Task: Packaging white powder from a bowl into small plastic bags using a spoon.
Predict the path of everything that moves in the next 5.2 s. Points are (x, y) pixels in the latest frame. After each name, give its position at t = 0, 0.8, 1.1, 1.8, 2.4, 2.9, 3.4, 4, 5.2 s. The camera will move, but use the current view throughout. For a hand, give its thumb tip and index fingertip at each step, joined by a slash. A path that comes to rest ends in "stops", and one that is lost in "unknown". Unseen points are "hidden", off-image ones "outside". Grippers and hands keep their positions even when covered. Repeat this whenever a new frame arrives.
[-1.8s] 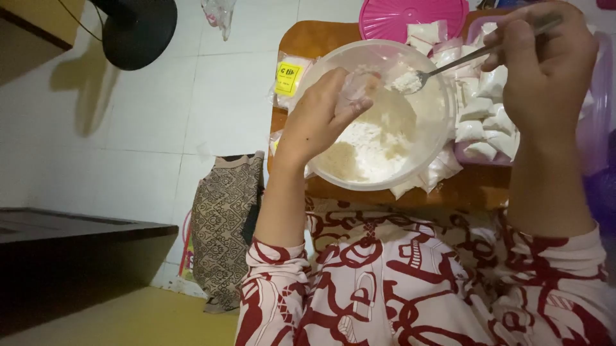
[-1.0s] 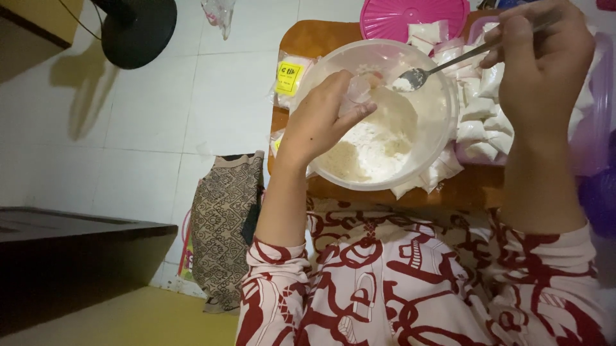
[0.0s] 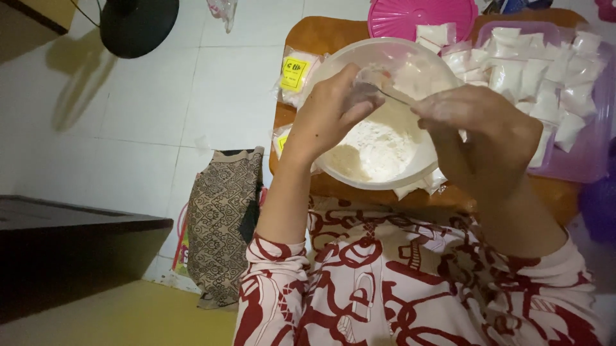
long metal spoon: (404, 102) (370, 141) (374, 137) (473, 68) (478, 67) (489, 62) (428, 81) (443, 83) (381, 131)
small clear plastic zip bag: (363, 89) (338, 76) (345, 79) (365, 86) (369, 91) (370, 93) (370, 94) (361, 84) (351, 83)
left hand: (375, 105)/(360, 89) (362, 78)/(352, 61) (367, 84)/(356, 60) (381, 106)/(366, 74) (383, 110)/(365, 85) (382, 113)/(368, 87) (383, 117)/(376, 77) (380, 100)/(365, 88) (376, 95)/(360, 75)
right hand: (422, 112)/(425, 113) (380, 130)/(369, 133) (375, 115)/(376, 117) (516, 36)/(521, 30) (529, 31)/(530, 31) (555, 22)/(552, 17) (462, 65)/(462, 74) (482, 90)/(487, 96) (377, 104)/(381, 110)

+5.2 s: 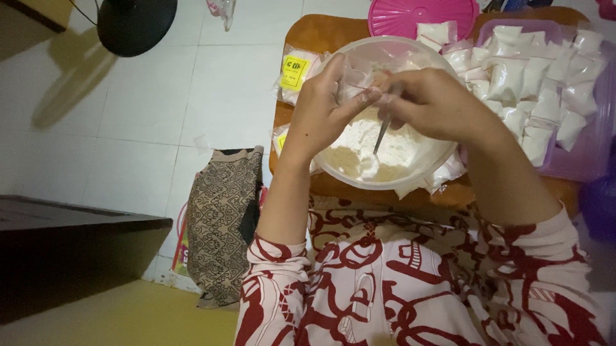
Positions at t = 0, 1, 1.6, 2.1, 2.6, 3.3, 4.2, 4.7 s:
long metal spoon: (383, 130) (484, 64) (491, 61) (501, 56) (452, 78) (446, 74) (393, 104) (471, 71)
small clear plastic zip bag: (353, 82) (368, 87) (369, 89) (372, 89) (370, 91) (342, 72) (342, 74) (359, 81)
left hand: (379, 93)/(362, 74) (385, 107)/(362, 90) (385, 109)/(363, 88) (385, 111)/(363, 88) (387, 111)/(367, 86) (351, 70)/(358, 64) (362, 79)/(353, 59) (378, 98)/(362, 54)
right hand: (379, 103)/(383, 108) (536, 23)/(530, 25) (551, 19)/(546, 23) (569, 14)/(563, 13) (505, 57)/(498, 61) (463, 67)/(459, 66) (412, 68)/(406, 69) (523, 34)/(524, 32)

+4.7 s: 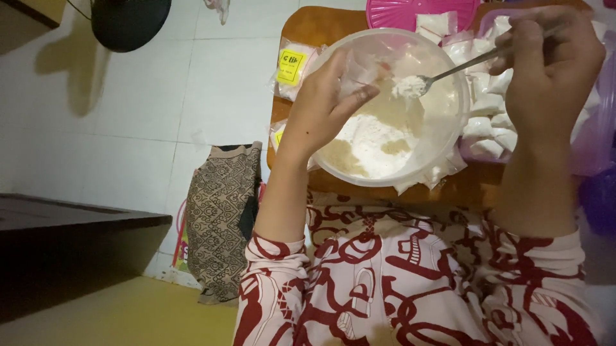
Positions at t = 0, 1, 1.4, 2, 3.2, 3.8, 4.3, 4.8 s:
long metal spoon: (472, 62) (486, 55) (491, 45) (404, 96) (376, 130) (468, 65) (489, 59) (495, 58)
small clear plastic zip bag: (356, 74) (365, 82) (367, 83) (360, 82) (336, 70) (351, 75) (360, 82) (361, 82)
left hand: (376, 91)/(359, 46) (382, 100)/(363, 79) (380, 102)/(360, 86) (380, 98)/(362, 83) (364, 79)/(350, 66) (378, 90)/(361, 71) (380, 101)/(359, 86) (381, 102)/(365, 78)
right hand: (525, 23)/(526, 21) (544, 14)/(543, 13) (583, 7)/(574, 4) (426, 103)/(434, 104) (370, 108)/(374, 117) (548, 16)/(527, 31) (566, 15)/(546, 27) (586, 10)/(556, 22)

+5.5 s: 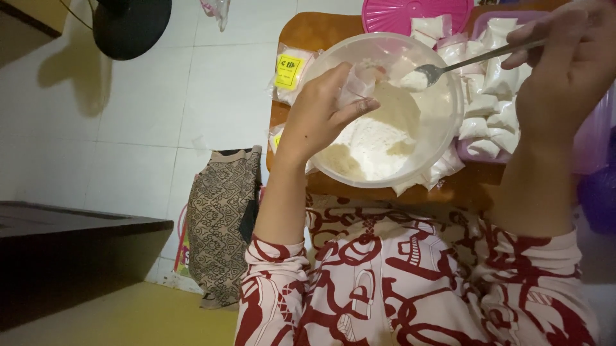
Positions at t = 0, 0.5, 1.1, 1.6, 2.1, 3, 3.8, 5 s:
long metal spoon: (496, 54) (488, 47) (393, 102) (415, 75) (359, 123) (480, 64) (490, 57) (395, 100)
small clear plastic zip bag: (356, 86) (364, 91) (360, 90) (332, 75) (332, 75) (345, 80) (352, 83) (351, 83)
left hand: (377, 105)/(359, 84) (378, 111)/(370, 74) (378, 107)/(366, 77) (353, 73)/(347, 66) (358, 81)/(346, 71) (372, 93)/(353, 68) (375, 102)/(353, 84) (370, 100)/(353, 73)
right hand: (578, 11)/(555, 16) (597, 4)/(558, 14) (418, 112)/(421, 116) (431, 62)/(425, 59) (368, 101)/(365, 103) (538, 27)/(536, 23) (557, 19)/(546, 20) (431, 125)/(440, 123)

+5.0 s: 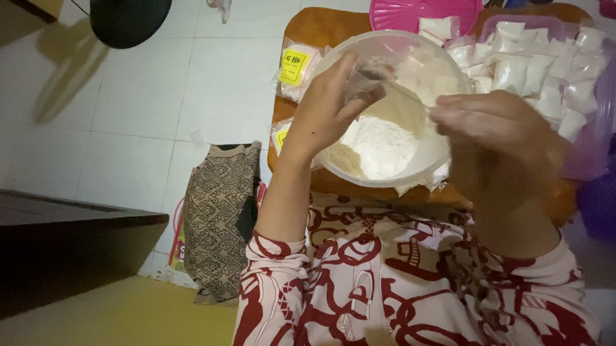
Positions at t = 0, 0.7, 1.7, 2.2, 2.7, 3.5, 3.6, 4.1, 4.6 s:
long metal spoon: (412, 98) (377, 120) (483, 63) (496, 60) (501, 56) (406, 101) (415, 102) (401, 87) (362, 129)
small clear plastic zip bag: (363, 79) (354, 75) (363, 79) (369, 83) (372, 84) (365, 82) (364, 81) (333, 72) (339, 74)
left hand: (382, 97)/(366, 69) (381, 89)/(361, 66) (384, 97)/(363, 71) (385, 103)/(371, 74) (388, 106)/(371, 75) (387, 101)/(365, 81) (380, 99)/(368, 76) (351, 68)/(351, 64) (368, 81)/(352, 70)
right hand: (448, 124)/(458, 123) (373, 94)/(377, 96) (534, 33)/(536, 27) (549, 29)/(554, 23) (571, 16)/(569, 13) (430, 115)/(436, 123) (442, 123)/(449, 128) (417, 78)/(406, 76) (368, 122)/(367, 122)

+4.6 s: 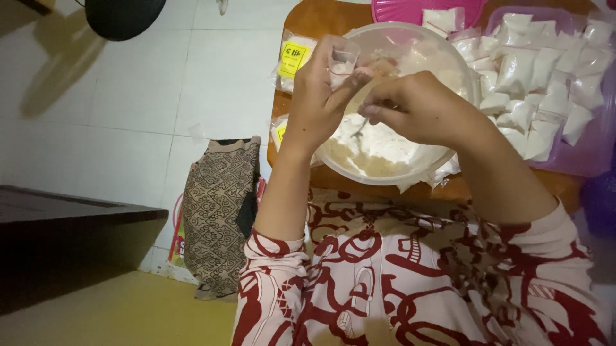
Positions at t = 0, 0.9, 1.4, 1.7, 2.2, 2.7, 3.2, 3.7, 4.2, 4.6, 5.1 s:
long metal spoon: (365, 123) (482, 69) (491, 61) (501, 56) (515, 49) (520, 48) (518, 48) (501, 46) (417, 93) (465, 74) (381, 148)
small clear plastic zip bag: (342, 65) (346, 65) (349, 69) (351, 68) (363, 75) (368, 76) (369, 78) (371, 80) (365, 73) (346, 59) (333, 57)
left hand: (372, 74)/(356, 62) (377, 74)/(359, 59) (381, 77)/(361, 59) (381, 78)/(363, 60) (386, 92)/(365, 70) (389, 96)/(366, 76) (389, 98)/(367, 76) (386, 103)/(367, 63) (387, 89)/(368, 61) (362, 60)/(360, 48) (353, 54)/(347, 42)
right hand: (371, 116)/(369, 116) (544, 29)/(539, 26) (552, 24)/(552, 22) (570, 22)/(567, 17) (608, 13)/(594, 9) (593, 19)/(583, 12) (590, 16)/(580, 8) (601, 11)/(586, 4) (443, 111)/(456, 118) (560, 92)/(545, 90) (383, 141)/(373, 140)

